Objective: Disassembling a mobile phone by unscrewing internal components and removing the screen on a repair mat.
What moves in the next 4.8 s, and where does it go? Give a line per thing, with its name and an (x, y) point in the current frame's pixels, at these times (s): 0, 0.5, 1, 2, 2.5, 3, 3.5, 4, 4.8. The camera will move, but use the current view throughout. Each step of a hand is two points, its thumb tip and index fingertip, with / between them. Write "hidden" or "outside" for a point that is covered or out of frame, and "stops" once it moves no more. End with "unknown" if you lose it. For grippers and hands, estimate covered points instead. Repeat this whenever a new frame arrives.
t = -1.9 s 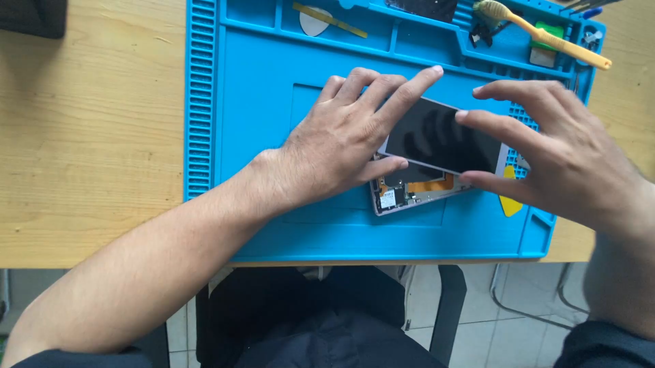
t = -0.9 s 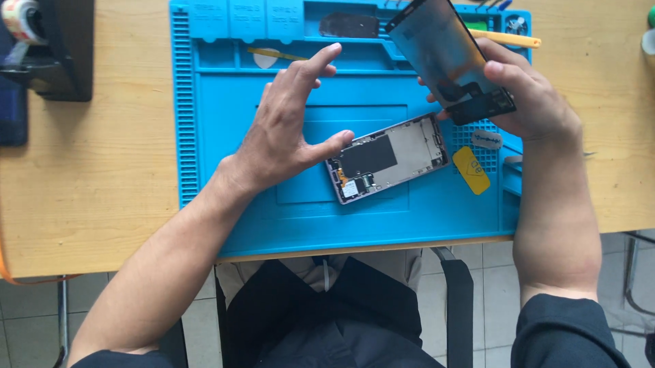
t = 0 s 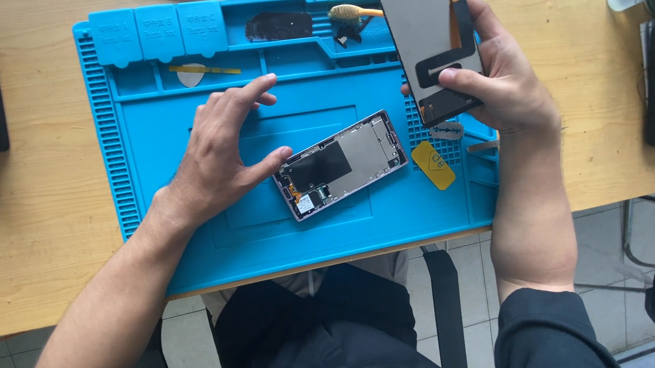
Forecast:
phone screen panel: (435, 43) (464, 66) (463, 269) (447, 323) (513, 255) (566, 32) (511, 51) (512, 52) (518, 74)
right hand: (447, 79)/outside (459, 98)/(465, 35) (503, 307)/(445, 245) outside/(425, 300) (512, 282)/(510, 232) (553, 45)/(575, 1) (516, 62)/(533, 31) (521, 56)/(536, 32) (552, 45)/(557, 30)

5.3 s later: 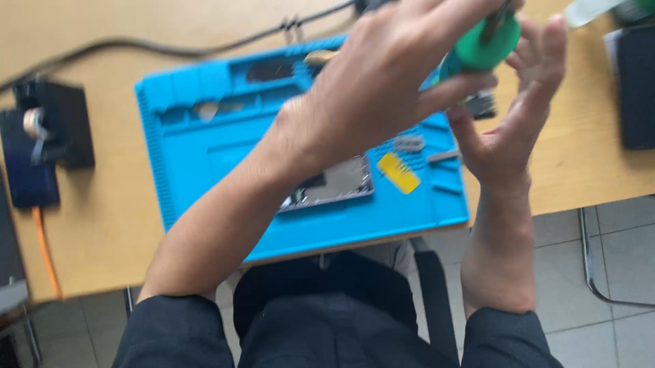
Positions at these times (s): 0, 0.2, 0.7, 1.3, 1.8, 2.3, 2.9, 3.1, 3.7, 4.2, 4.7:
green electric rotary tool with metal rod: (447, 100) (380, 158) (433, 222) (440, 220) (458, 218) (464, 207) (460, 204) (460, 204) (453, 221) (439, 226) (431, 229)
right hand: (462, 103)/(546, 31) (362, 174)/(378, 131) (392, 230)/(421, 209) (402, 243)/(408, 202) (426, 240)/(429, 198) (434, 227)/(433, 191) (435, 227)/(430, 187) (434, 228)/(430, 187) (424, 243)/(424, 199) (410, 245)/(414, 205) (400, 248)/(405, 210)

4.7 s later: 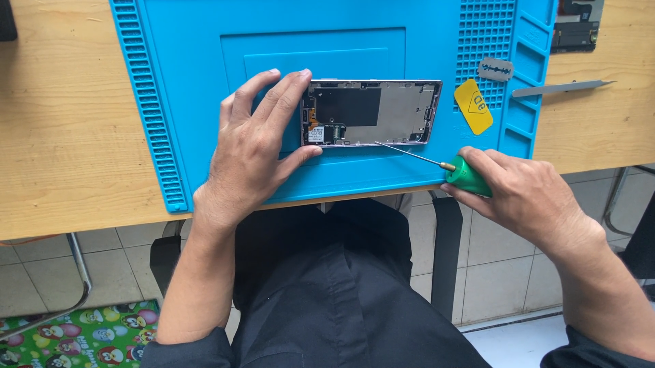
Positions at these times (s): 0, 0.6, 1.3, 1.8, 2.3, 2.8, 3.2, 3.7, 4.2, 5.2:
green electric rotary tool with metal rod: (471, 177) (458, 183) (444, 187) (436, 188) (436, 189) (430, 188) (419, 187) (412, 189) (492, 180) (538, 160)
right hand: (449, 197)/(464, 154) (436, 202)/(452, 161) (419, 204)/(439, 169) (414, 204)/(437, 170) (411, 207)/(432, 169) (405, 205)/(426, 166) (398, 205)/(417, 164) (389, 208)/(410, 167) (466, 195)/(494, 159) (509, 175)/(530, 140)

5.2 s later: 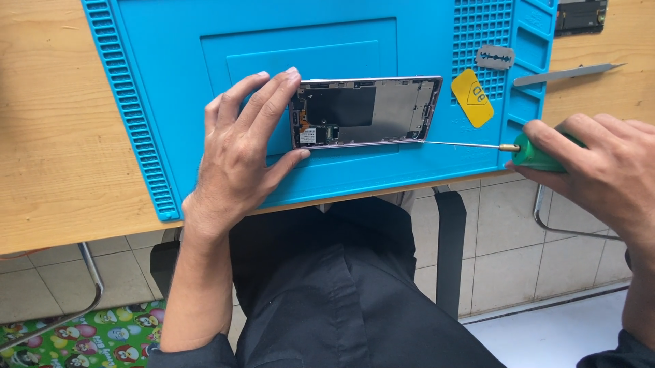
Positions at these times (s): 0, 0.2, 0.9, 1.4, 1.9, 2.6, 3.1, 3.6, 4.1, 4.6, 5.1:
green electric rotary tool with metal rod: (542, 153) (542, 153) (520, 151) (487, 156) (460, 154) (510, 184) (467, 223) (365, 286) (326, 320) (311, 308) (289, 285)
left hand: (309, 149)/(293, 79) (308, 149)/(293, 79) (308, 151)/(292, 80) (309, 152)/(293, 82) (311, 152)/(294, 83) (304, 162)/(306, 165) (318, 181)/(333, 166) (331, 260)/(336, 259) (276, 310)/(284, 307) (261, 286)/(267, 277) (223, 267)/(228, 265)
right hand: (512, 169)/(534, 132) (512, 173)/(531, 129) (496, 172)/(507, 132) (461, 183)/(466, 135) (432, 177)/(437, 132) (471, 202)/(496, 158) (443, 229)/(454, 195) (362, 298)/(335, 269) (324, 326)/(314, 314) (304, 319)/(297, 294) (278, 299)/(273, 273)

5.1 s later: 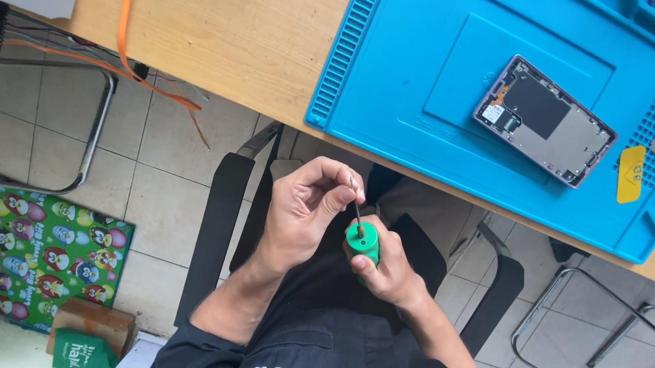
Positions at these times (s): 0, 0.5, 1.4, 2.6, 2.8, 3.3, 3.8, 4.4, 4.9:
green electric rotary tool with metal rod: (363, 250) (366, 246) (358, 231) (415, 298) (418, 303) (450, 245) (417, 259) (425, 300) (565, 258)
left hand: (358, 185)/(357, 188) (352, 168)/(355, 170) (327, 168)/(333, 173) (274, 306)/(251, 304) (242, 293)/(220, 294) (247, 108)/(244, 120) (241, 191)/(260, 184) (327, 260)/(320, 271) (268, 184)/(285, 172)
right hand: (353, 257)/(345, 233) (358, 255)/(347, 232) (346, 237)/(346, 212) (399, 323)/(401, 280) (407, 327)/(403, 276) (425, 262)/(435, 222) (397, 277)/(403, 237) (411, 322)/(414, 278) (540, 283)/(554, 231)

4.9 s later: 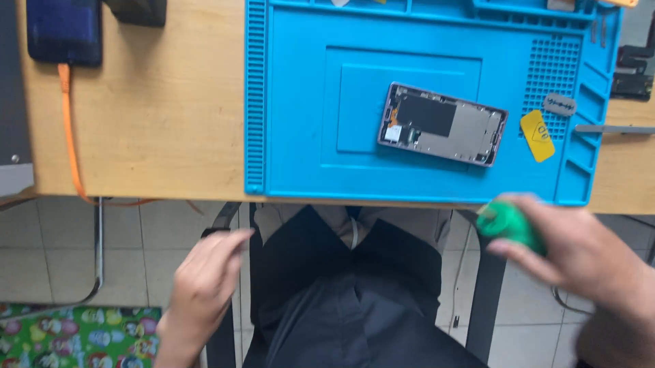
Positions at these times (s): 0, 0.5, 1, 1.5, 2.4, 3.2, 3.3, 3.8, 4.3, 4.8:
opened phone body: (442, 125) (442, 125) (442, 125) (442, 125) (442, 125) (437, 142) (439, 151) (440, 163) stops
green electric rotary tool with metal rod: (511, 228) (551, 197) (483, 197) (499, 199) (583, 209) (564, 201) (564, 197) (585, 173) (551, 184) (547, 184)
left hand: (237, 254)/(249, 238) (391, 88)/(398, 97) (322, 52)/(318, 60) (208, 213)/(205, 232) (248, 241)/(247, 219) (422, 182)/(422, 115) (428, 192)/(420, 130) (412, 231)/(463, 179) (430, 210)/(478, 179) (435, 205)/(476, 179)
right hand: (498, 257)/(495, 207) (588, 184)/(539, 164) (476, 199)/(455, 173) (533, 191)/(499, 165) (647, 208)/(591, 179) (552, 216)/(645, 163) (547, 210)/(646, 158) (548, 185)/(599, 132) (520, 199)/(550, 161) (518, 200)/(548, 160)

